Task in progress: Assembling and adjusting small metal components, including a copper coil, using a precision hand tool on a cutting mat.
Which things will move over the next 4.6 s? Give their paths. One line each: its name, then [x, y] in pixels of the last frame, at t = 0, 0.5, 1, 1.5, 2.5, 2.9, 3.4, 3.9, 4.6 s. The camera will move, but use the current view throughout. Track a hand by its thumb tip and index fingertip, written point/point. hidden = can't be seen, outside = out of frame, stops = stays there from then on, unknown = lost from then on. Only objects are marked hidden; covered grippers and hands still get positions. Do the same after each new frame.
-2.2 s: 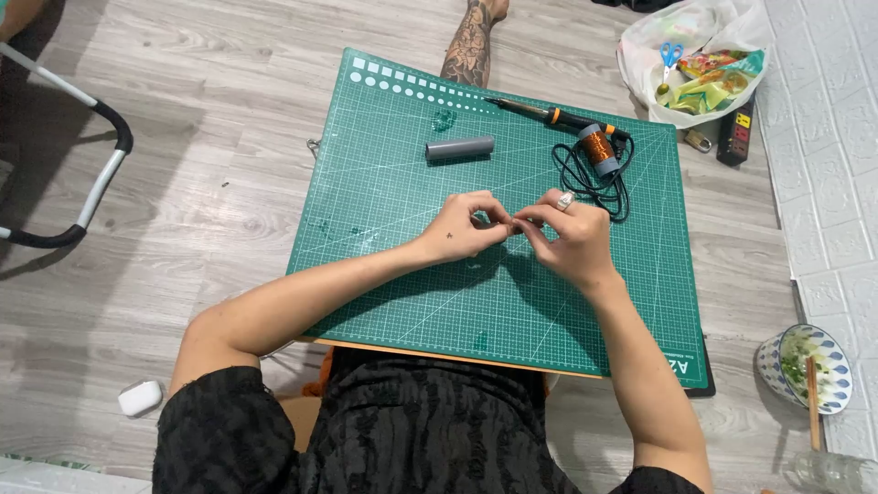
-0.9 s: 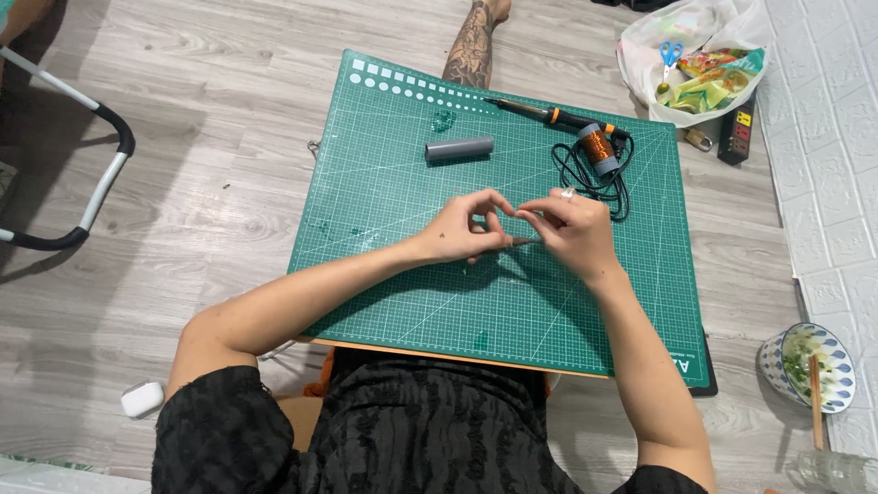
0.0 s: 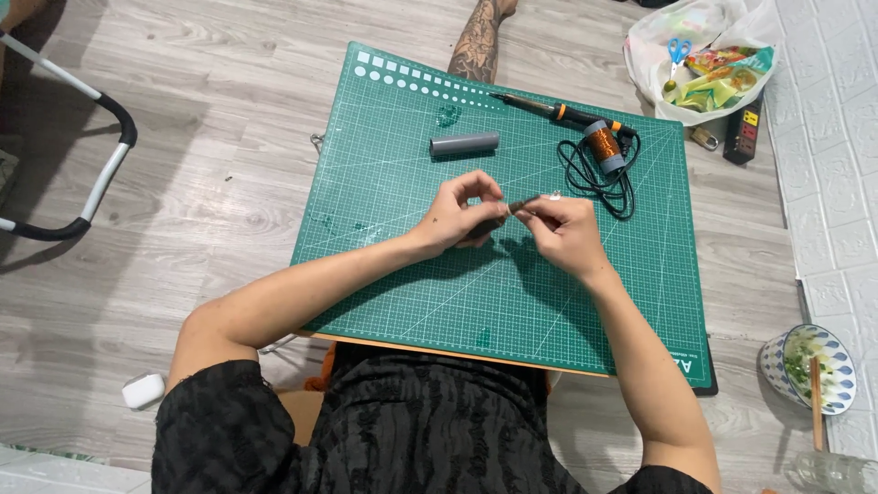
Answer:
brown and orange precision screwdriver: [491, 222] [499, 239] [488, 213] [497, 244] [493, 230] [495, 247] [492, 234] stops
left hand: [502, 205]/[500, 195] [512, 235]/[519, 232] [497, 192]/[500, 187] [511, 239]/[517, 231] [505, 217]/[510, 217] [508, 242]/[515, 233] [508, 228]/[514, 222] [499, 208]/[504, 207] [506, 215]/[509, 214]
right hand: [521, 213]/[518, 219] [527, 208]/[527, 210] [520, 210]/[515, 219] [525, 212]/[528, 213] [524, 211]/[523, 214] [517, 225]/[522, 222] [517, 224]/[521, 228] [523, 215]/[518, 223] [519, 241]/[515, 245]

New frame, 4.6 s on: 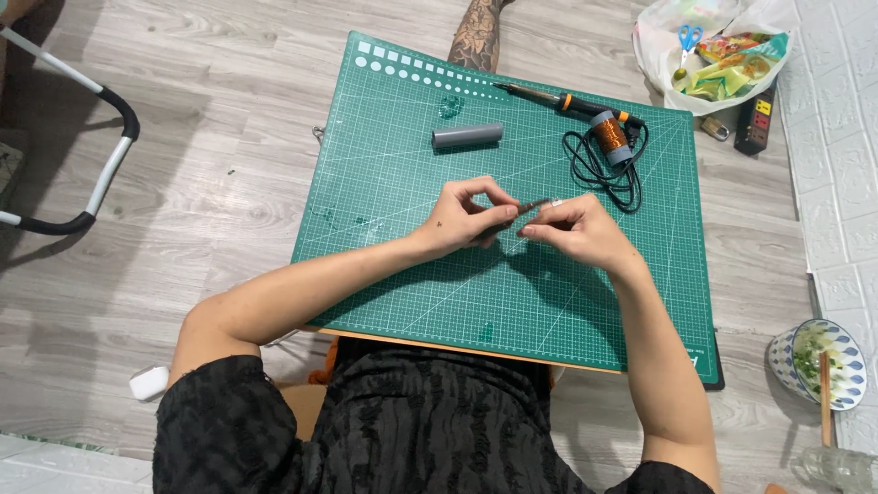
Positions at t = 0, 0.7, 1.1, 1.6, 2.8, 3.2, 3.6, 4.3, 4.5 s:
brown and orange precision screwdriver: [499, 224] [504, 231] [501, 245] [504, 228] [501, 216] [504, 234] [505, 243] stops
left hand: [513, 206]/[516, 205] [516, 224]/[520, 225] [519, 248]/[522, 225] [518, 223]/[521, 218] [523, 224]/[525, 206] [520, 234]/[526, 222] [518, 246]/[523, 229] [518, 236]/[524, 232] [517, 229]/[525, 229]
right hand: [526, 232]/[522, 237] [526, 234]/[520, 239] [525, 224]/[526, 222] [525, 215]/[531, 219] [537, 205]/[527, 185] [532, 213]/[538, 213] [534, 220]/[534, 220] [531, 223]/[534, 220] [536, 213]/[534, 203]

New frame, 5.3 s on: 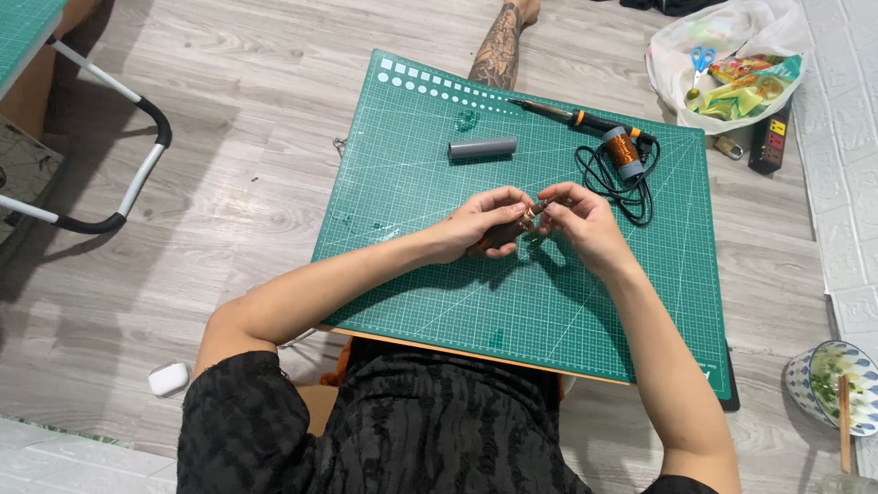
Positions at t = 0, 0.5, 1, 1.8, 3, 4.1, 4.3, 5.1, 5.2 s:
brown and orange precision screwdriver: [509, 231] [495, 194] [477, 184] [474, 190] [470, 186] stops
left hand: [520, 205]/[531, 208] [491, 166]/[506, 166] [467, 154]/[474, 156] [456, 165]/[463, 164] [455, 161]/[459, 161] stops
right hand: [546, 205]/[542, 191] [527, 220]/[521, 211] [517, 225]/[508, 225] [514, 226]/[505, 223] [500, 231]/[492, 208] [502, 228]/[486, 229] [492, 248]/[474, 248] [549, 211]/[528, 201] [542, 225]/[512, 188]

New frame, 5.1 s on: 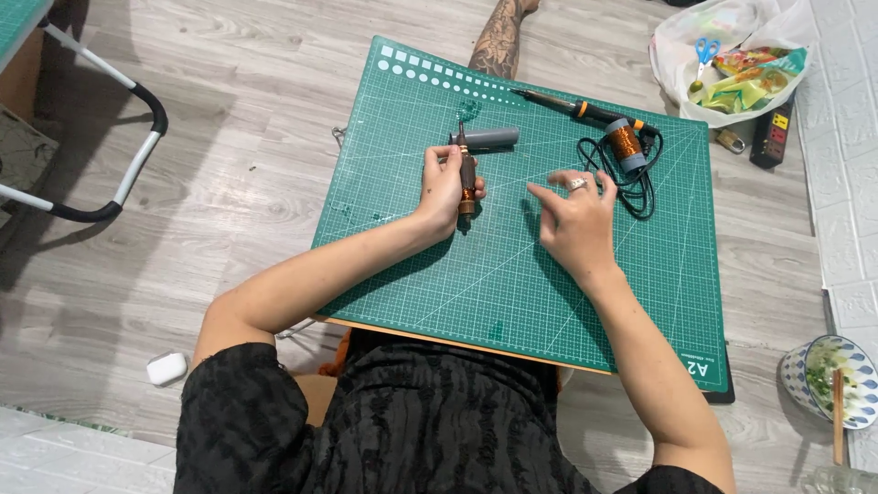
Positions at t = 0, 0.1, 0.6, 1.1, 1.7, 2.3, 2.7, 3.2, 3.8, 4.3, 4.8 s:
right hand: [551, 202]/[529, 192] [543, 216]/[513, 178] [510, 213]/[493, 210] [537, 211]/[522, 228] [521, 218]/[499, 200] [505, 212]/[491, 208] [490, 237]/[472, 245] [574, 189]/[558, 181] [508, 209]/[493, 206] [530, 205]/[514, 210] [549, 215]/[538, 224]

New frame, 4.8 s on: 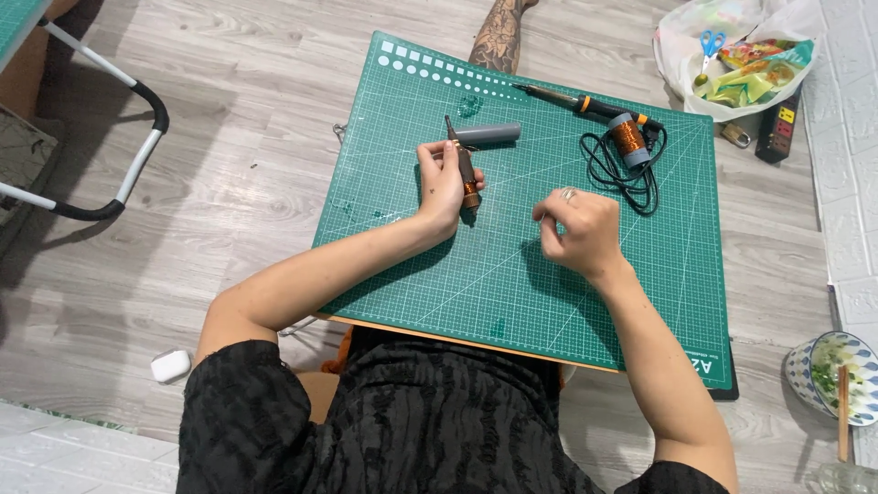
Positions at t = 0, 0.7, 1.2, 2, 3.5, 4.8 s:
brown and orange precision screwdriver: [465, 167] [455, 159] [462, 164] [502, 221] [505, 223] [503, 216]
left hand: [446, 147]/[449, 146] [435, 137]/[438, 138] [445, 139]/[450, 141] [518, 207]/[519, 210] [520, 212]/[520, 213] [518, 201]/[518, 203]
right hand: [552, 212]/[541, 221] [605, 182]/[590, 188] [609, 190]/[604, 175] [585, 198]/[549, 177] [552, 219]/[546, 215] [534, 221]/[529, 218]

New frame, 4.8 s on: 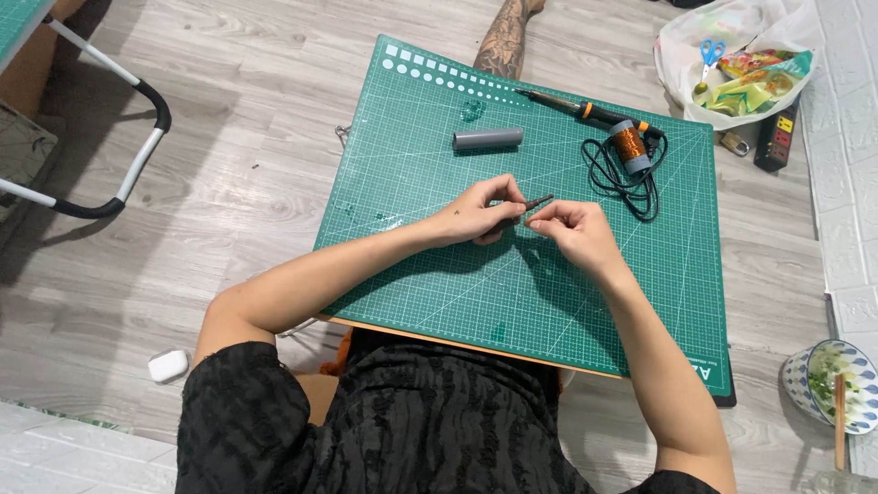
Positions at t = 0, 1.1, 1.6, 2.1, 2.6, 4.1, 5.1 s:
brown and orange precision screwdriver: [503, 220] [507, 232] [506, 224] [505, 221] [507, 224] [505, 206] [508, 239]
left hand: [519, 205]/[519, 207] [523, 234]/[524, 234] [519, 208]/[522, 212] [521, 204]/[519, 206] [524, 205]/[522, 210] [525, 210]/[522, 189] [525, 235]/[527, 229]

